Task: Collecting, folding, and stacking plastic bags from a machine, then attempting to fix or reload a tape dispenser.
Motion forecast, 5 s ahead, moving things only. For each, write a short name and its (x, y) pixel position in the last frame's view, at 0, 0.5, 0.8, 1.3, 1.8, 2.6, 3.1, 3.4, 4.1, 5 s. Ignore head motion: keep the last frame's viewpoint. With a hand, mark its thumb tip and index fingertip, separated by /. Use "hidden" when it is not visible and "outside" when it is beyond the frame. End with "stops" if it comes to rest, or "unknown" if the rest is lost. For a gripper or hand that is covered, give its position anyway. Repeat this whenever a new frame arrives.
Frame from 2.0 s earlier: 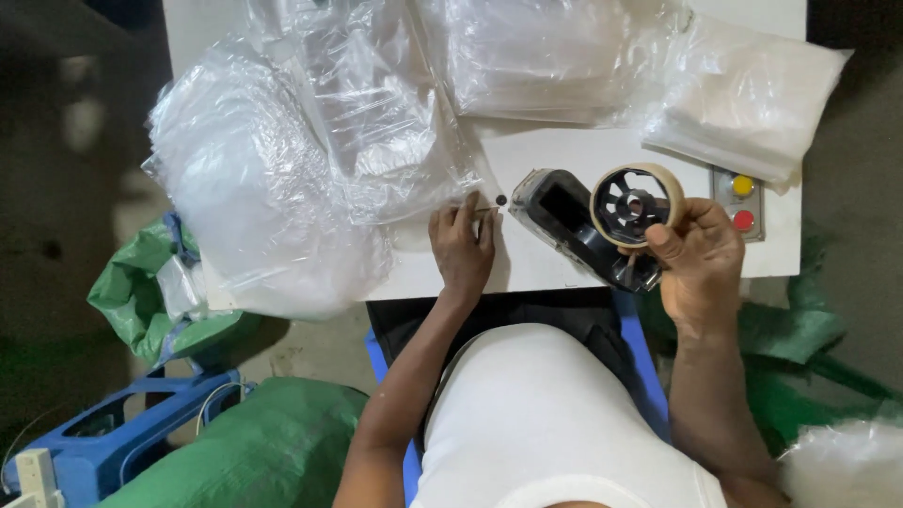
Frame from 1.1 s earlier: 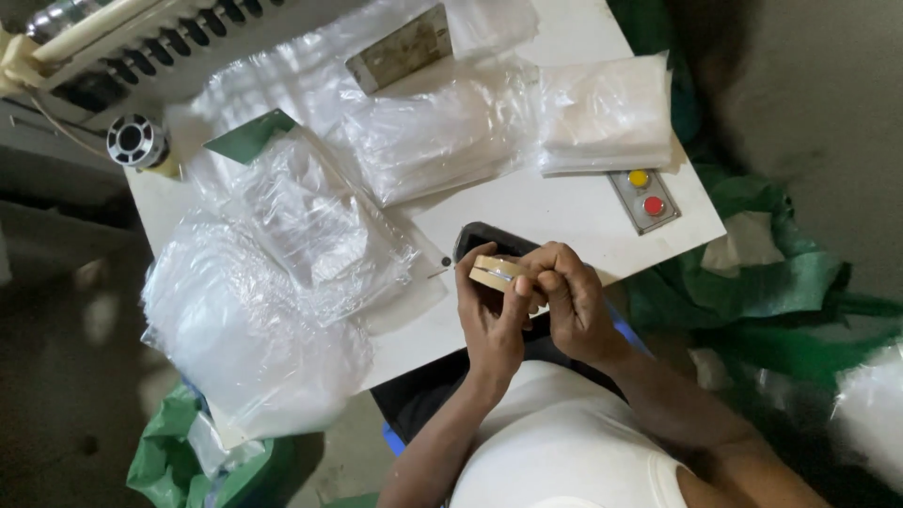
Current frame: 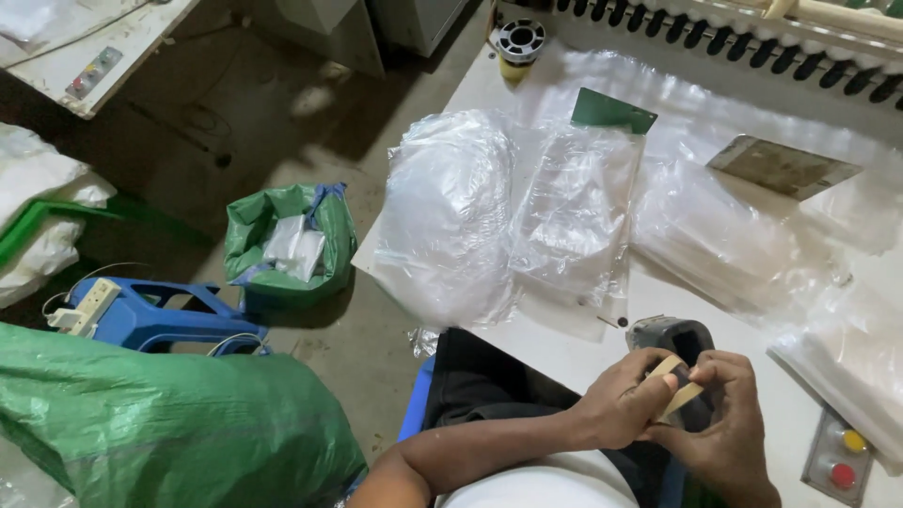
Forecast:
black plastic tape hub: (673, 387) (657, 375) (651, 366) (710, 449) (655, 409) (666, 446) (631, 383) (601, 357) (611, 321) (586, 390)
empty cardboard tape core: (662, 373) (654, 356) (660, 356) (774, 389) (650, 452) hidden hidden hidden hidden hidden
empty cardboard tape core with printed lining: (683, 398) (694, 434) (678, 418) (773, 419) (646, 498) hidden hidden hidden hidden hidden
yellow tape roll: hidden hidden hidden hidden hidden hidden hidden hidden outside (616, 354)
left hand: (668, 376)/(676, 363) (656, 358)/(672, 359) (659, 353)/(661, 359) (724, 487)/(726, 390) (648, 403)/(682, 414) (672, 462)/(673, 433) (630, 359)/(655, 370) (598, 331)/(620, 341) (601, 307)/(622, 320) (598, 360)/(638, 332)
right hand: (642, 431)/(700, 377) (747, 416)/(726, 378) (674, 398)/(695, 382) (819, 389)/(792, 403) (697, 465)/(674, 447) outside outside outside outside (597, 406)/(668, 295)

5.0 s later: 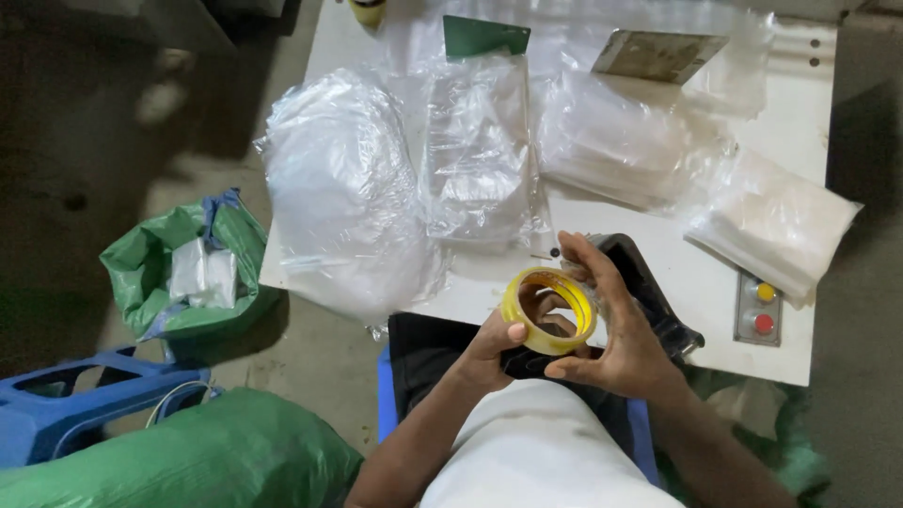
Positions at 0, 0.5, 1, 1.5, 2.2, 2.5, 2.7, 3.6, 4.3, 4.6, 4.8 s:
black plastic tape hub: (531, 356) (538, 310) (593, 317) (571, 331) (575, 334) (572, 331) (575, 329) (546, 330) (544, 321) (538, 292) (538, 287)
yellow tape roll: (549, 310) (534, 294) (540, 315) (547, 329) (553, 332) (552, 331) (550, 330) (525, 333) (524, 318) (522, 292) (522, 290)
left hand: (534, 324)/(564, 280) (552, 336)/(515, 248) (527, 319)/(557, 262) (538, 329)/(566, 271) (535, 329)/(576, 274) (573, 343)/(567, 289) (579, 340)/(566, 295) (537, 319)/(538, 292) (520, 279)/(552, 283) (516, 259)/(544, 257) (513, 258)/(538, 260)
right hand: (545, 368)/(581, 236) (523, 348)/(560, 273) (582, 362)/(608, 282) (555, 361)/(570, 290) (571, 351)/(577, 306) (563, 345)/(567, 311) (567, 328)/(566, 308) (531, 354)/(539, 294) (521, 316)/(528, 299) (516, 279)/(522, 276) (518, 269)/(521, 270)

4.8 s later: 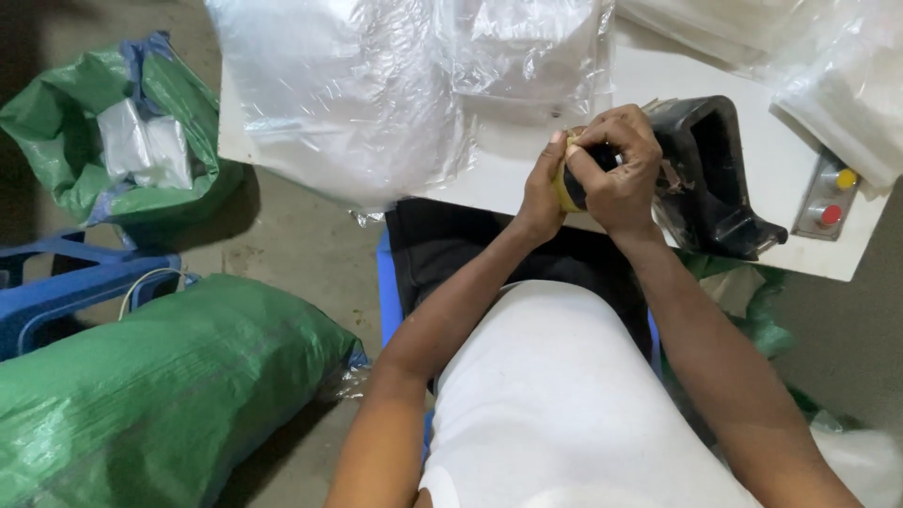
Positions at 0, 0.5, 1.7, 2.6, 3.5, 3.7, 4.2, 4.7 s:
black plastic tape hub: (591, 169) (587, 153) (563, 176) (559, 163) (571, 295) (572, 270) (581, 291) (582, 270)
yellow tape roll: (570, 174) (570, 148) (555, 163) (555, 155) (571, 284) (573, 260) (582, 279) (585, 258)
left hand: (559, 131)/(591, 135) (560, 134)/(591, 135) (560, 170)/(550, 149) (553, 179)/(531, 141) (564, 295)/(554, 246) (565, 286)/(545, 230) (569, 296)/(577, 251) (565, 270)/(569, 226)
right hand: (572, 145)/(578, 146) (572, 138)/(576, 151) (601, 75)/(565, 138) (599, 96)/(571, 126) (577, 309)/(591, 255) (587, 285)/(605, 239) (586, 294)/(590, 250) (590, 270)/(603, 240)

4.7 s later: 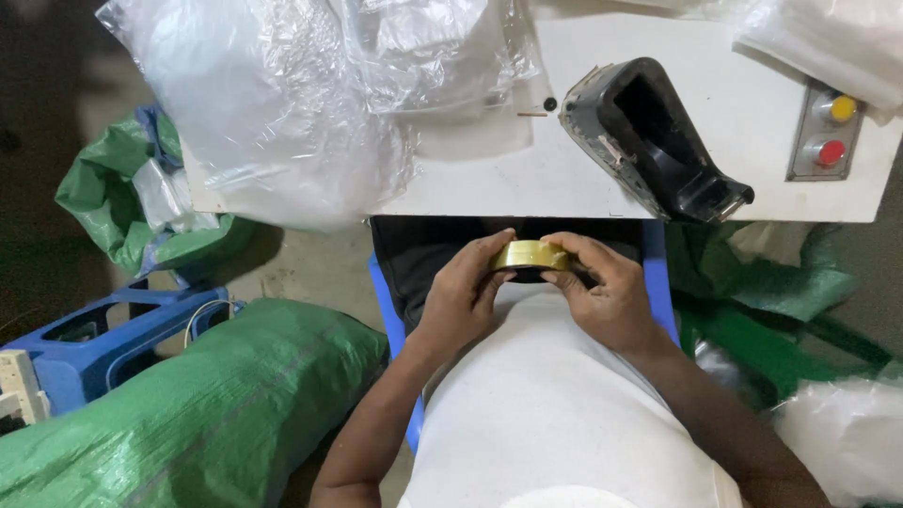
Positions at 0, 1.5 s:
black plastic tape hub: (531, 271) (534, 228)
yellow tape roll: (532, 258) (526, 239)
left hand: (514, 273)/(508, 230) (530, 248)/(526, 231)
right hand: (542, 269)/(549, 237) (568, 235)/(572, 238)

